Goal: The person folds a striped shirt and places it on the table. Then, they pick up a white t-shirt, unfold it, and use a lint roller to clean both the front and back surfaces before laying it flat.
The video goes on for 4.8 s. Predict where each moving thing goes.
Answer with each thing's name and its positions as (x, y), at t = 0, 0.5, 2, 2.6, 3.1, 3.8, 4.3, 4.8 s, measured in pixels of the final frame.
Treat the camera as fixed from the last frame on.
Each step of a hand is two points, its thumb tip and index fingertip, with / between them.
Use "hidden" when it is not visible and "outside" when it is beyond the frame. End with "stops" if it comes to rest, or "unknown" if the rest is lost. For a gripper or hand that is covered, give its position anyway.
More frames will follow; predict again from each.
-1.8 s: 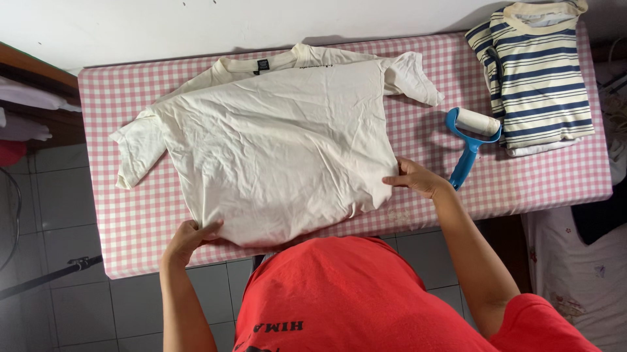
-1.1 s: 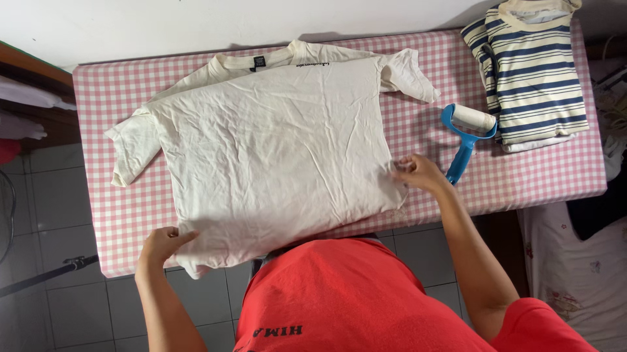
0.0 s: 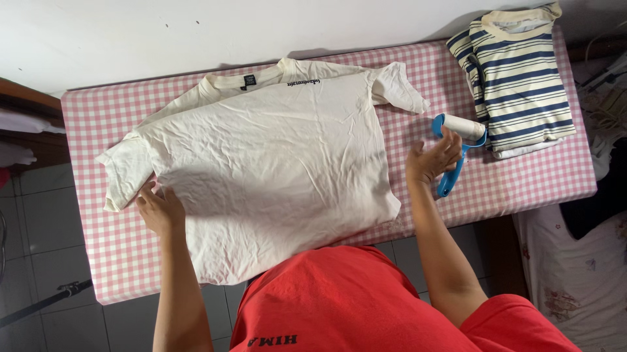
blue lint roller: (459, 144) (459, 144) (393, 121) (362, 114) (275, 108) (251, 124) (216, 137) (175, 144)
left hand: (169, 189)/(152, 185) (170, 192)/(154, 184) (179, 197)/(160, 186) (179, 207)/(162, 195) (179, 211)/(162, 199) (180, 213)/(162, 202) stops
right hand: (421, 141)/(442, 128) (345, 128)/(368, 117) (401, 149)/(414, 128) (385, 128)/(380, 107) (303, 123)/(288, 99) (282, 127)/(258, 112) (248, 142)/(225, 127) (213, 155)/(188, 139)

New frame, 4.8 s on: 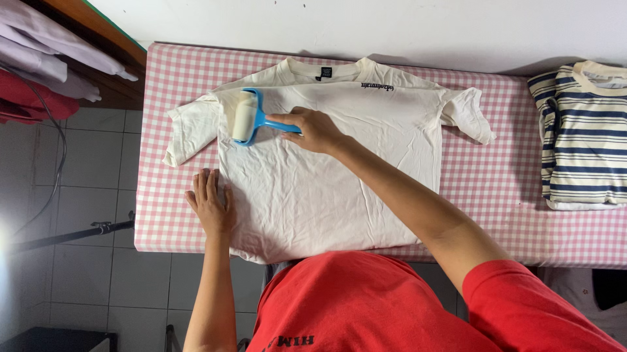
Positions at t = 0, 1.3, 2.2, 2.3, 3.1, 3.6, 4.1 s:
white t-shirt: (327, 160) (318, 160) (319, 159) (320, 158) (317, 150) stops
blue lint roller: (257, 118) (365, 113) (407, 129) (413, 140) (422, 129) (425, 199) (405, 150)
left hand: (227, 186)/(213, 171) (233, 187)/(217, 171) (234, 186)/(221, 170) (235, 185)/(221, 169) (235, 181)/(222, 163) stops
right hand: (282, 139)/(265, 117) (390, 133)/(377, 111) (419, 154)/(422, 128) (421, 172)/(428, 142) (412, 161)/(432, 134) (432, 227)/(438, 198) (389, 189)/(411, 154)

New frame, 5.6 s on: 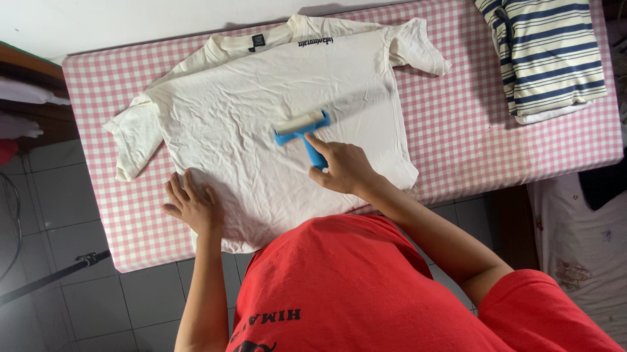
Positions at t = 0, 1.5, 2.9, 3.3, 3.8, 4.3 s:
white t-shirt: (280, 134) (289, 130) (289, 125) (292, 125) (290, 122) (287, 130)
blue lint roller: (306, 132) (253, 121) (234, 177) (186, 117) (224, 193) (201, 193)
left hand: (205, 185)/(187, 172) (199, 212)/(193, 215) (197, 226)/(199, 228) (188, 225)/(200, 227) (177, 226)/(199, 228) (167, 231)/(196, 228)
right hand: (314, 168)/(309, 133) (262, 164)/(258, 125) (251, 210)/(237, 177) (201, 161)/(190, 122) (251, 227)/(227, 199) (250, 215)/(210, 201)

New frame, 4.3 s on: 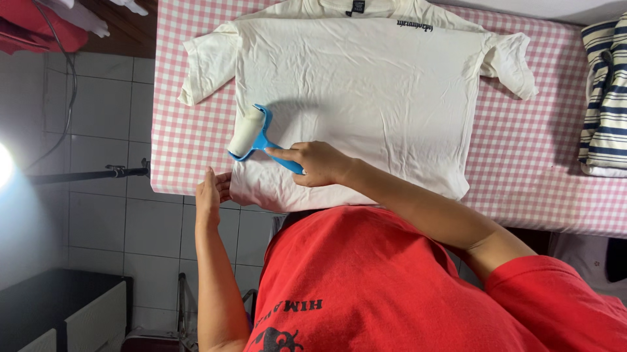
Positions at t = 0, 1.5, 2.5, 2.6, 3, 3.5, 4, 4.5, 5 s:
white t-shirt: (353, 106) (344, 112) (340, 109) (339, 109) (335, 110) (328, 107) (332, 109) (330, 109) (326, 109)
blue lint roller: (260, 140) (400, 163) (447, 159) (446, 160) (385, 145) (473, 164) (389, 116) (443, 149) (460, 117)
left hand: (208, 167)/(233, 174) (238, 164)/(227, 182) (236, 152)/(229, 175) (235, 150)/(228, 173) (238, 145)/(228, 157) (229, 146)/(222, 157) (233, 146)/(226, 160) stops
right hand: (298, 177)/(266, 150) (444, 179)/(405, 161) (482, 182)/(457, 159) (480, 182)/(455, 160) (404, 169)/(378, 148) (504, 188)/(483, 169) (391, 146)/(378, 118) (447, 178)/(434, 151) (443, 153)/(455, 125)

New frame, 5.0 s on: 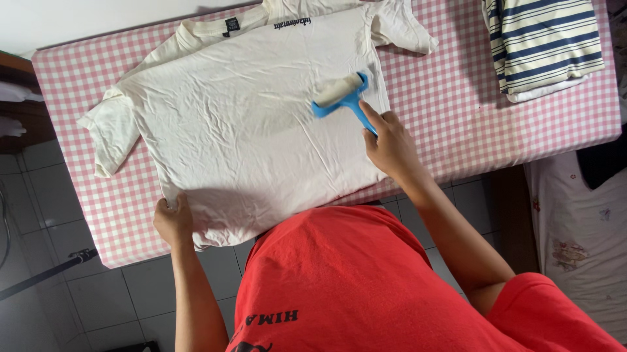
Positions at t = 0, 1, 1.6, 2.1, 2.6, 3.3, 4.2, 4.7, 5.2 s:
white t-shirt: (259, 125) (263, 126) (261, 126) (265, 126) (264, 126) (260, 88) stops
blue lint roller: (348, 99) (427, 82) (468, 93) (468, 92) (468, 92) (468, 92) (468, 92) (470, 89) (374, 64)
left hand: (182, 193)/(178, 210) (179, 186)/(180, 201) (177, 184)/(179, 207) (193, 189)/(190, 205) (175, 186)/(181, 198) (145, 112)/(137, 95) (162, 160)/(164, 169) (165, 169)/(165, 174) (158, 170)/(162, 175)
right hand: (364, 131)/(364, 101) (423, 123)/(444, 96) (431, 128)/(464, 111) (363, 132)/(397, 113) (380, 140)/(390, 140) (400, 28)/(405, 17) (391, 98)/(411, 67) (439, 116)/(482, 100) (389, 104)/(401, 81)

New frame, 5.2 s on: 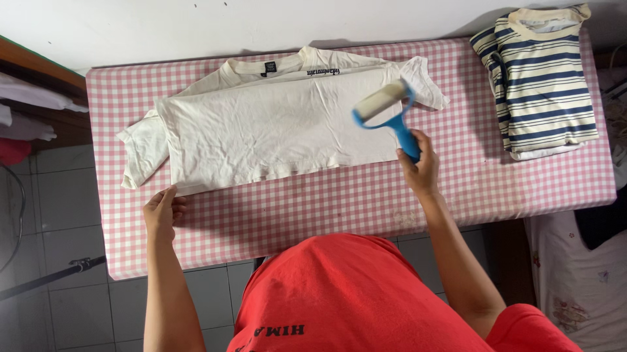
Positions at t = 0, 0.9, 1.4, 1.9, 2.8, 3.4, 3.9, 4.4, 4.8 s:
blue lint roller: (390, 114) (202, 143) (244, 142) (157, 138) (184, 159) (234, 161) (184, 171) (292, 154) (236, 162)
right hand: (399, 150)/(411, 131) (237, 156)/(219, 133) (281, 151)/(261, 131) (195, 158)/(180, 132) (227, 170)/(205, 156) (271, 166)/(251, 152) (226, 181)/(205, 168) (326, 158)/(307, 145) (266, 172)/(248, 158)

